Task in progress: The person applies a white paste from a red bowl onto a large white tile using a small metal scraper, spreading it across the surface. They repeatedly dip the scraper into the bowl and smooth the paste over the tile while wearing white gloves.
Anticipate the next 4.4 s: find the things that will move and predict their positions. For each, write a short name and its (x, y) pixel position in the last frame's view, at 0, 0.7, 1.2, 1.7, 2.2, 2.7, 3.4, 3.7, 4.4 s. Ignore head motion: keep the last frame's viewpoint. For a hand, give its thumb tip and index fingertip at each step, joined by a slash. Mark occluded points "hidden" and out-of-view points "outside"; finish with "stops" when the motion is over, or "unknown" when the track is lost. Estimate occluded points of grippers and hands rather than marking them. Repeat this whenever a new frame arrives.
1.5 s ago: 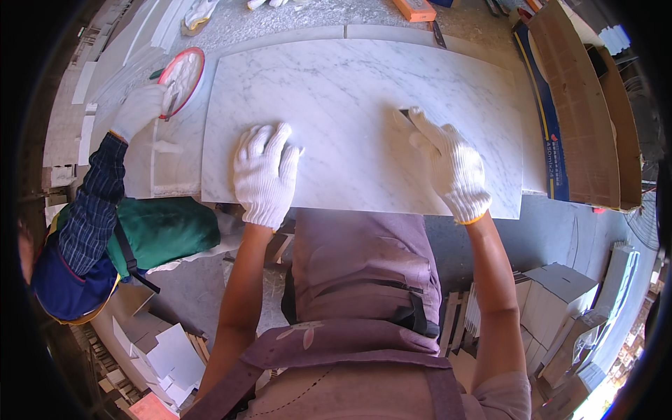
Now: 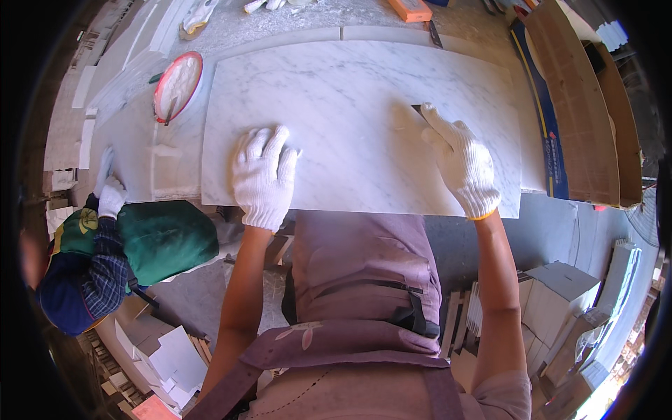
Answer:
small metal scraper blade: (418, 109) (441, 148) (443, 146) (439, 143) (456, 131) stops
small white glue bottle with red label: (167, 151) (167, 151) (162, 151) (258, 139) (332, 146) (337, 147) (340, 146) (351, 125) (372, 112)
left hand: (289, 151)/(281, 129) (271, 158)/(259, 147) (176, 144)/(159, 152) (270, 147)/(248, 124) (320, 151)/(322, 127) (315, 149)/(324, 129) (314, 149)/(325, 127) (335, 129)/(340, 107) (353, 113)/(360, 91)
right hand: (430, 138)/(427, 109) (450, 179)/(451, 148) (451, 176)/(453, 147) (444, 177)/(447, 145) (460, 164)/(465, 135) stops

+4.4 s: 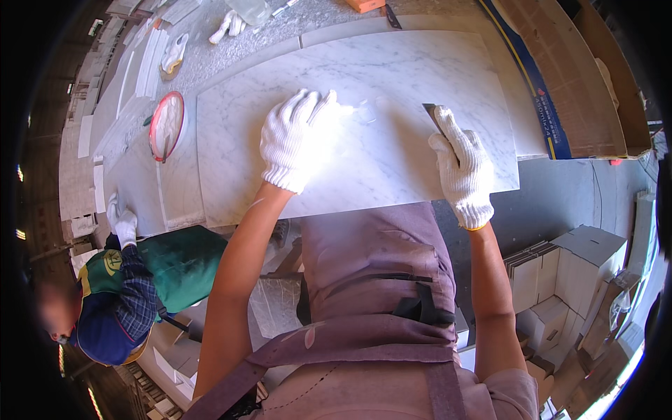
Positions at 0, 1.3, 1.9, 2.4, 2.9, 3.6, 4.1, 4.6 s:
small metal scraper blade: (429, 109) (431, 109) (449, 112) (462, 106) (463, 112) (485, 112) (479, 111) (478, 109)
small white glue bottle with red label: (340, 110) (358, 100) (261, 114) (167, 199) stops
left hand: (326, 115)/(328, 93) (345, 103)/(350, 83) (266, 124)/(254, 107) (175, 196)/(171, 194) (185, 206)/(165, 207) (361, 176)/(338, 123) (350, 164)/(348, 134) (364, 142)/(352, 92)
right hand: (438, 142)/(438, 111) (440, 150)/(441, 112) (454, 140)/(456, 109) (467, 135)/(476, 102) (470, 137)/(469, 121) (481, 138)/(478, 125) stops

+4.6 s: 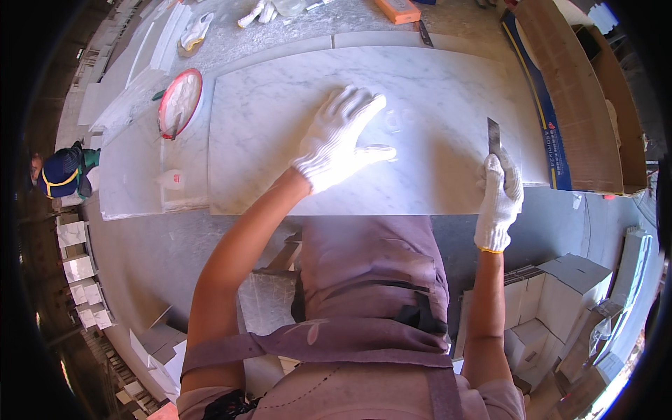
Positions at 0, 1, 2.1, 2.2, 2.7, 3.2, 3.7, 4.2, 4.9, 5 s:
small metal scraper blade: (494, 134) (477, 136) (479, 141) (478, 139) (482, 135) (473, 138) (477, 137) (475, 129) (424, 113) (424, 118)
left hand: (384, 150)/(381, 100) (410, 123)/(416, 99) (249, 412)/(265, 386) outside/(265, 409) outside outside outside outside (316, 230)/(330, 189) (309, 224)/(323, 192)
right hand: (492, 161)/(492, 150) (477, 161)/(483, 150) (477, 168)/(483, 154) (477, 167)/(481, 153) (483, 158)/(485, 147) (475, 163)/(482, 148) (476, 159)/(485, 147) (473, 155)/(477, 148) (421, 141)/(424, 108) (419, 137)/(423, 100)

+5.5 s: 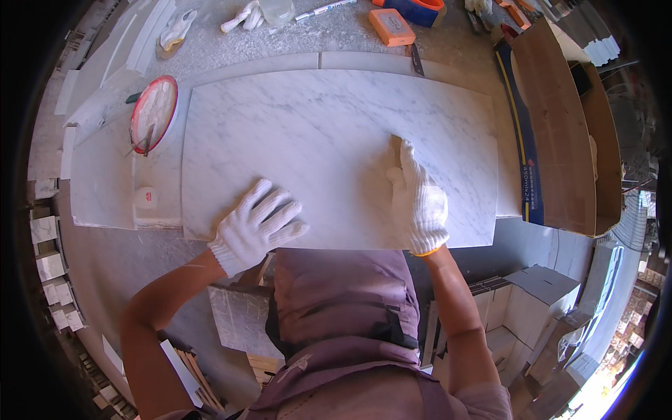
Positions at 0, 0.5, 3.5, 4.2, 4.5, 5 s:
small metal scraper blade: (396, 145) (375, 139) (455, 179) (465, 180) (450, 198) (428, 251)
left hand: (282, 234)/(292, 226) (284, 234)/(291, 227) (333, 144)/(333, 108) (367, 271)/(384, 247) (366, 264)/(375, 228) (378, 241)/(395, 212)
right hand: (389, 173)/(399, 140) (381, 172)/(384, 142) (440, 199)/(469, 179) (450, 204)/(481, 179) (437, 224)/(466, 201) (419, 275)/(444, 244)

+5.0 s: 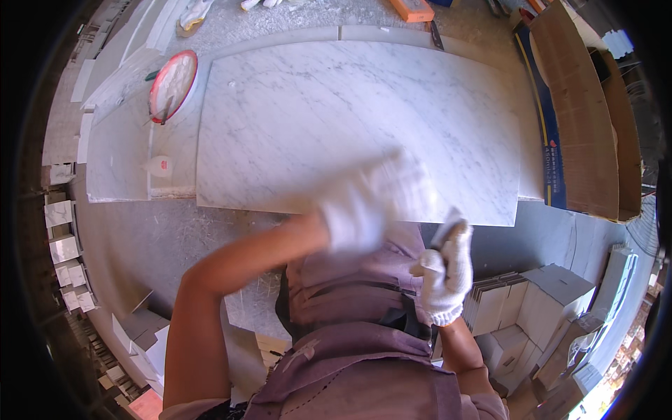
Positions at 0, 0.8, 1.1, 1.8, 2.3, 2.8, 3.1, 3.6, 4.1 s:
small metal scraper blade: (447, 226) (391, 103) (364, 117) (321, 122) (311, 140) (348, 116) (376, 100) (333, 135) (335, 123)
left hand: (396, 214)/(414, 183) (299, 175)/(293, 155) (301, 172)/(295, 155) (301, 172)/(295, 153) (296, 173)/(290, 152) stops
right hand: (437, 252)/(465, 217) (409, 130)/(408, 104) (389, 146)/(373, 111) (347, 151)/(327, 126) (340, 145)/(333, 126) (365, 150)/(338, 131) (390, 129)/(370, 106) (371, 150)/(338, 130) (369, 156)/(334, 126)

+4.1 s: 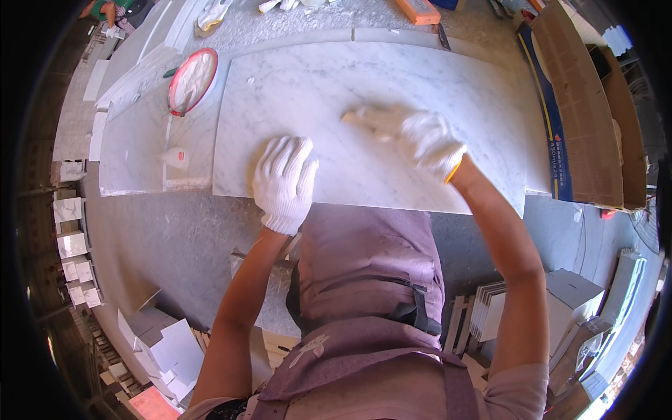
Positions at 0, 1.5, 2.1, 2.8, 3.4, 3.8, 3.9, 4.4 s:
small metal scraper blade: (350, 118) hidden (503, 138) (509, 138) (402, 103) (382, 92) (392, 97) (394, 103)
left hand: (313, 161)/(306, 141) (380, 175)/(373, 190) (400, 126)/(392, 124) (385, 160)/(382, 155) (146, 136)/(143, 130) (152, 111)/(145, 110) (151, 108)/(144, 107) (144, 99)/(143, 97)
right hand: (382, 149)/(348, 120) (387, 208)/(385, 155) (496, 155)/(496, 143) (501, 155)/(501, 141) (407, 128)/(401, 115) (380, 109)/(383, 106) (385, 114)/(391, 116) (382, 113)/(393, 118)

